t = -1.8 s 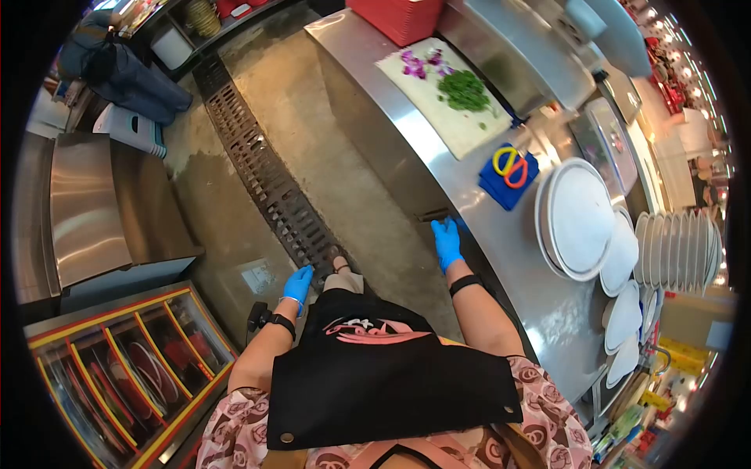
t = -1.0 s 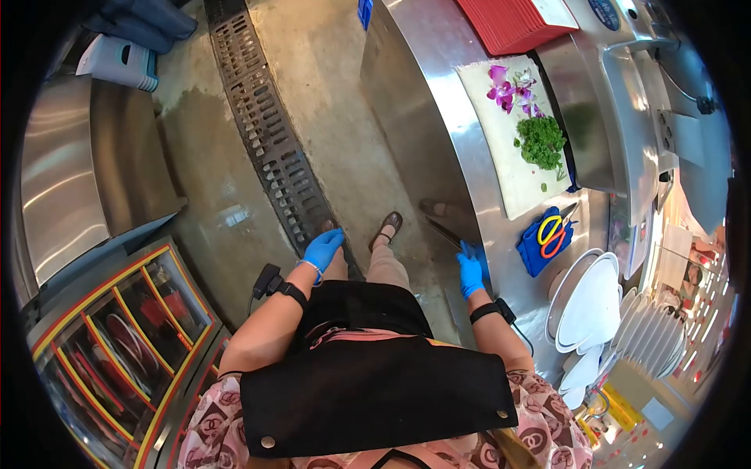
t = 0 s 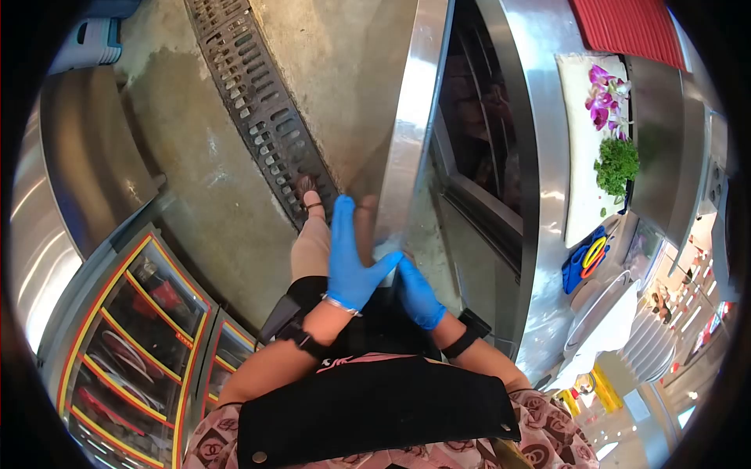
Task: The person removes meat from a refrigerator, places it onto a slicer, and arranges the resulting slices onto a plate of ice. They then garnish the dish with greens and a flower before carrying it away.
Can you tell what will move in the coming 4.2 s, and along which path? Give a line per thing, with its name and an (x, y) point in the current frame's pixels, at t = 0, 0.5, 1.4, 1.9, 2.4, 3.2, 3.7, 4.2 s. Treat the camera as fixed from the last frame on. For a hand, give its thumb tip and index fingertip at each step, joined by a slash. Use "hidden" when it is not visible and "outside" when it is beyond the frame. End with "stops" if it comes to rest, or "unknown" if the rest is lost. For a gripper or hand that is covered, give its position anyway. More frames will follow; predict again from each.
stainless steel refrigerator door: (405, 129) (257, 78) (249, 53) (297, 34) (295, 21) (288, 22) (290, 20) (296, 24)
left hand: (396, 253)/(349, 205) (185, 185)/(153, 150) (159, 151)/(151, 144) (229, 114)/(214, 115) (231, 107)/(212, 108) (226, 110)/(209, 109) (231, 105)/(212, 102) (233, 105)/(216, 98)
right hand: (400, 261)/(383, 253) (389, 195)/(381, 192) (431, 135)/(427, 134) (420, 128)/(417, 126) (409, 103)/(406, 98) (489, 39)/(500, 27) (451, 46)/(462, 30) (440, 110)/(446, 94)

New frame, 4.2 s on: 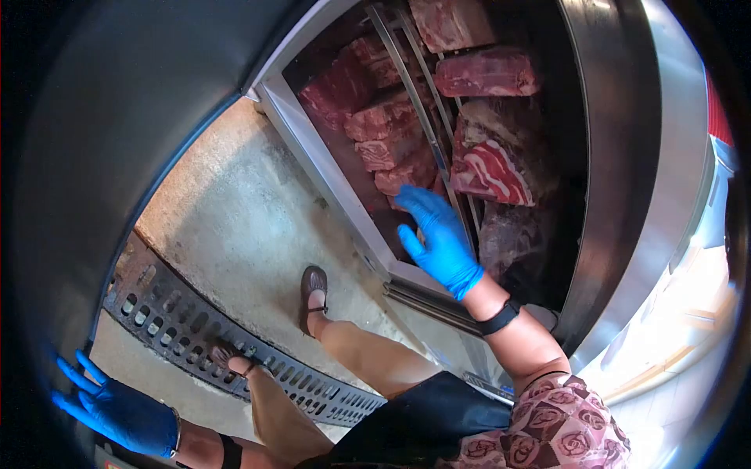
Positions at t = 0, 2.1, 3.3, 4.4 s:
stainless steel refrigerator door: (106, 135) (108, 197) (125, 188) (94, 174)
small flat piece of meat: hidden (428, 215) (162, 359) (146, 380)
right hand: (403, 230)/(405, 197) (432, 227)/(421, 215) (247, 306)/(239, 285) (406, 157)/(421, 158)

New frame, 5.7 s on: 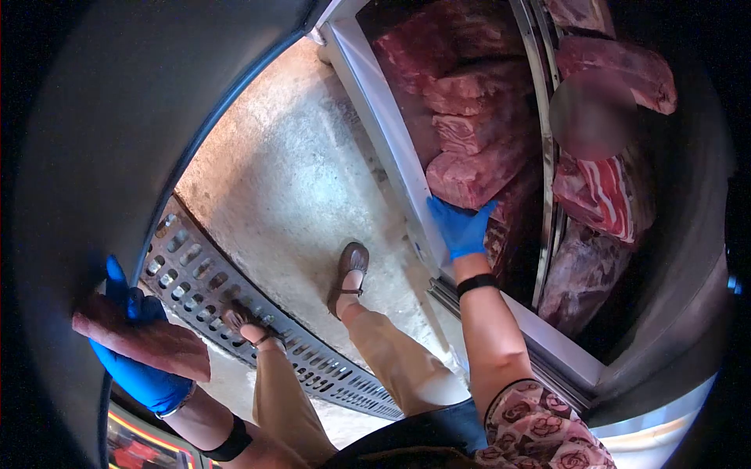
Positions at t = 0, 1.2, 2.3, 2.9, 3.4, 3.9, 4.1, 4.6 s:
stainless steel refrigerator door: (106, 135) (115, 203) stops
small flat piece of meat: (143, 340) (448, 220) (365, 311) (312, 317) (328, 327) (319, 376) (322, 437) (322, 402)
long pink block of frozen meat: (479, 171) (486, 172) (437, 222) (425, 223) (401, 210) (377, 231) (380, 287) (467, 429)
left hand: (86, 301)/(110, 295) (453, 175)/(445, 163) (393, 275)/(375, 250) (397, 294)/(371, 241) (355, 277)/(332, 221) (345, 335)/(319, 289) (349, 404)/(312, 358) outside
right hand: (488, 192)/(453, 179) (465, 176)/(460, 167) (390, 252)/(379, 242) (414, 221)/(393, 208) (426, 221)/(397, 198) (410, 249)/(396, 223) (415, 313)/(393, 277) (494, 445)/(468, 402)

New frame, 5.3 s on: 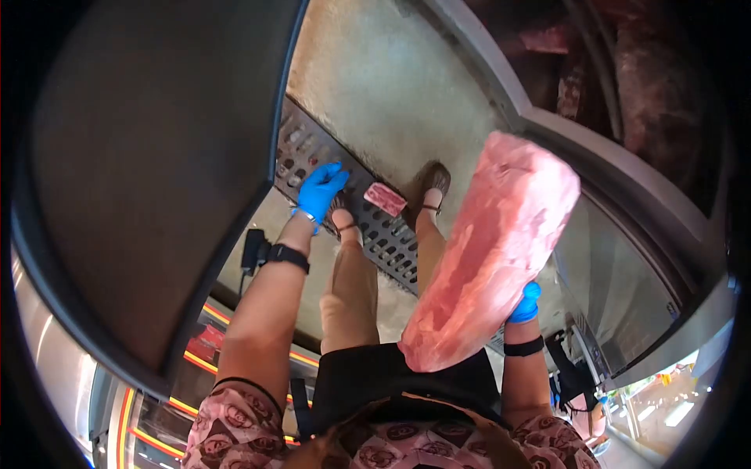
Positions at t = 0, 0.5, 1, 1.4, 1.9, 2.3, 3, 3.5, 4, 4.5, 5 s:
small flat piece of meat: (385, 199) (391, 199) (390, 213) (369, 257) (238, 311) hidden hidden hidden hidden hidden hidden
long pink block of frozen meat: (493, 252) (493, 252) (492, 262) (498, 308) (535, 370) (619, 431) hidden hidden hidden hidden hidden
left hand: (342, 177)/(341, 168) (383, 201)/(381, 176) (380, 206)/(378, 207) (367, 277)/(353, 269) (238, 329)/(230, 320) unknown
right hand: (526, 271)/(498, 252) (513, 265)/(498, 251) (512, 280)/(498, 264) (520, 320)/(501, 300) (547, 404)/(530, 366) (608, 467)/(626, 425) unknown

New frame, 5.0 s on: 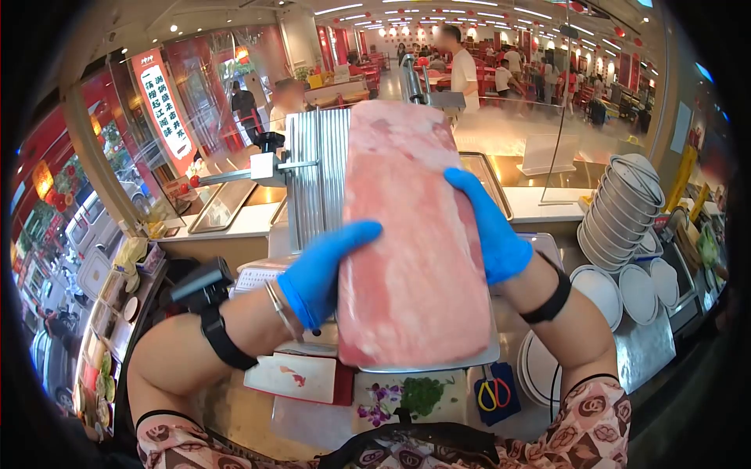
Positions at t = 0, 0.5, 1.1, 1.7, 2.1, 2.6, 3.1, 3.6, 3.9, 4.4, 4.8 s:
long pink block of frozen meat: (411, 234) (369, 160) (378, 178) (379, 188) stops
left hand: (378, 226)/(396, 231) (352, 136)/(370, 152) (283, 130)/(294, 121) (194, 172)/(210, 167) (208, 171)/(219, 169) (206, 173)/(216, 172) (206, 173)/(216, 171) (209, 172)/(217, 172) (209, 189)/(210, 183) (247, 358)/(246, 347) (325, 401)/(330, 395)
right hand: (453, 167)/(399, 177) (376, 222)/(366, 150) (412, 207)/(388, 185) (436, 108)/(423, 104) (274, 108)/(270, 112) (254, 125)/(263, 140) (255, 143)/(263, 143) (254, 149)/(251, 148) (259, 149)/(263, 150) (261, 150)/(272, 135) (545, 375)/(534, 375)

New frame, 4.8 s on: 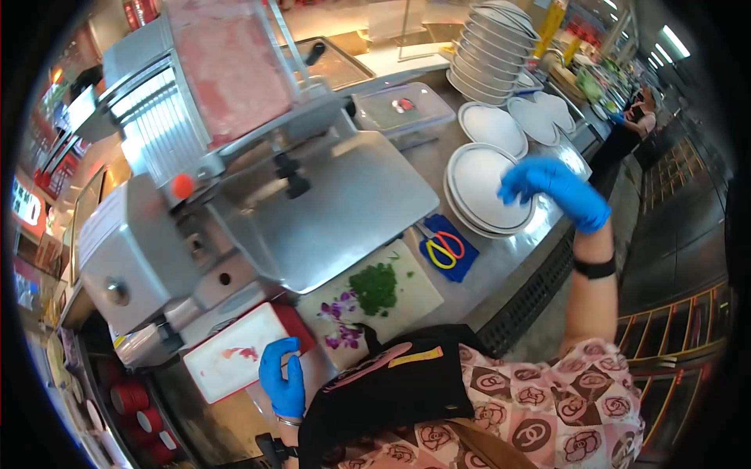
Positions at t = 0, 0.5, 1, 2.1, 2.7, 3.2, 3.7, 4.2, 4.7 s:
left hand: (294, 358)/(293, 347) (340, 230)/(342, 223) (332, 217)/(332, 211) (365, 215)/(364, 214) (293, 202)/(296, 197) (254, 188)/(256, 174) (279, 198)/(276, 193) (266, 195)/(260, 191) (252, 185)/(250, 189)
right hand: (526, 177)/(508, 187) (528, 206)/(519, 209) (515, 155)/(505, 155) (395, 187)/(382, 191) (429, 183)/(421, 188) (409, 200)/(405, 202) (414, 210)/(408, 205) stops

